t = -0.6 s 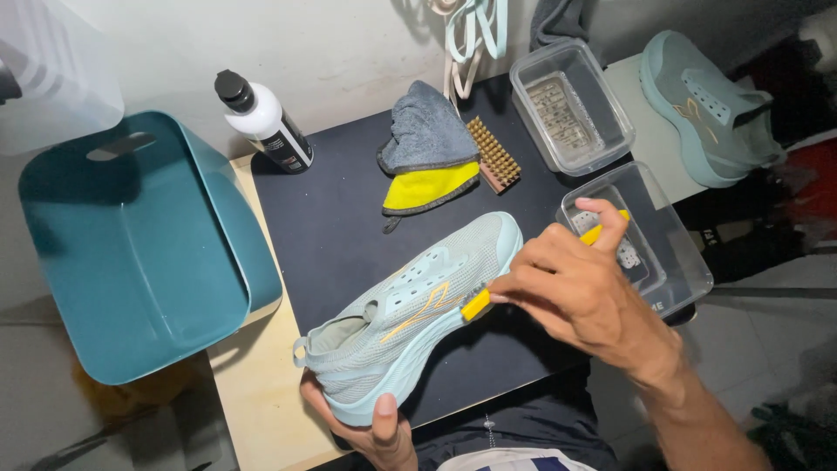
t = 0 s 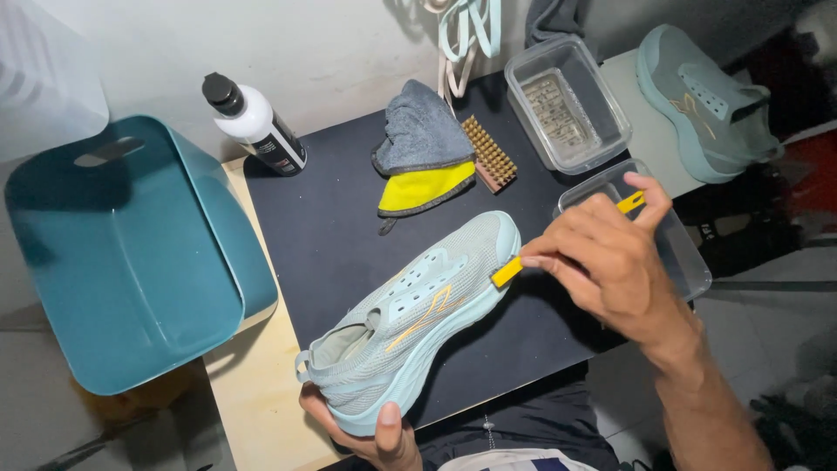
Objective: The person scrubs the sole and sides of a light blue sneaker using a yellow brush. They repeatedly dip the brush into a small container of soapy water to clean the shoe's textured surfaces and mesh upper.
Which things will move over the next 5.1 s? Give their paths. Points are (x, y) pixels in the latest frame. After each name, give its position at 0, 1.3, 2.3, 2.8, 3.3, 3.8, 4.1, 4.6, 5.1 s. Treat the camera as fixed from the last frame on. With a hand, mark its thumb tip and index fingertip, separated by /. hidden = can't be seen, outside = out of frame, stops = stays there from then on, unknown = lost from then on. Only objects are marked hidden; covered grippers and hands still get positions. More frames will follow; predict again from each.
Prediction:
yellow long-handled brush: (570, 237) (568, 245) (543, 260) (559, 255) (547, 259) (525, 286) (514, 290) (530, 284) (551, 274)
left hand: (387, 404)/(318, 370) (383, 402)/(318, 371) (382, 404)/(319, 375) (380, 402)/(314, 374) (380, 404)/(307, 380) (376, 404)/(310, 371) (371, 406)/(303, 380) (375, 411)/(311, 373) (372, 408)/(310, 376)
right hand: (524, 255)/(528, 256) (518, 263)/(525, 265) (496, 278)/(501, 278) (511, 270)/(517, 273) (498, 269)/(505, 275) (474, 296)/(483, 301) (460, 300)/(469, 302) (478, 293)/(489, 296) (503, 273)/(510, 280)

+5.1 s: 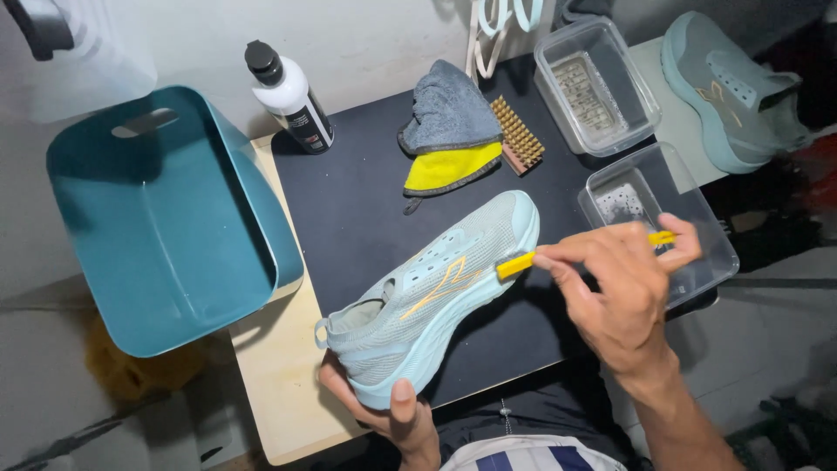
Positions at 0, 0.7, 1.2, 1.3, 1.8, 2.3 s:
light blue sneaker: (426, 294) (436, 288) (441, 284) (442, 287) (444, 284) (439, 292)
yellow long-handled brush: (586, 253) (445, 334) (425, 363) (461, 352) (434, 366) (562, 269)
left hand: (400, 382)/(336, 351) (415, 383)/(355, 339) (401, 370)/(360, 340) (398, 364)/(365, 340) (364, 367)/(361, 329) (416, 378)/(353, 336)
right hand: (536, 250)/(543, 259) (405, 347)/(412, 355) (372, 383)/(385, 388) (412, 364)/(417, 378) (384, 379)/(394, 397) (515, 273)/(519, 283)

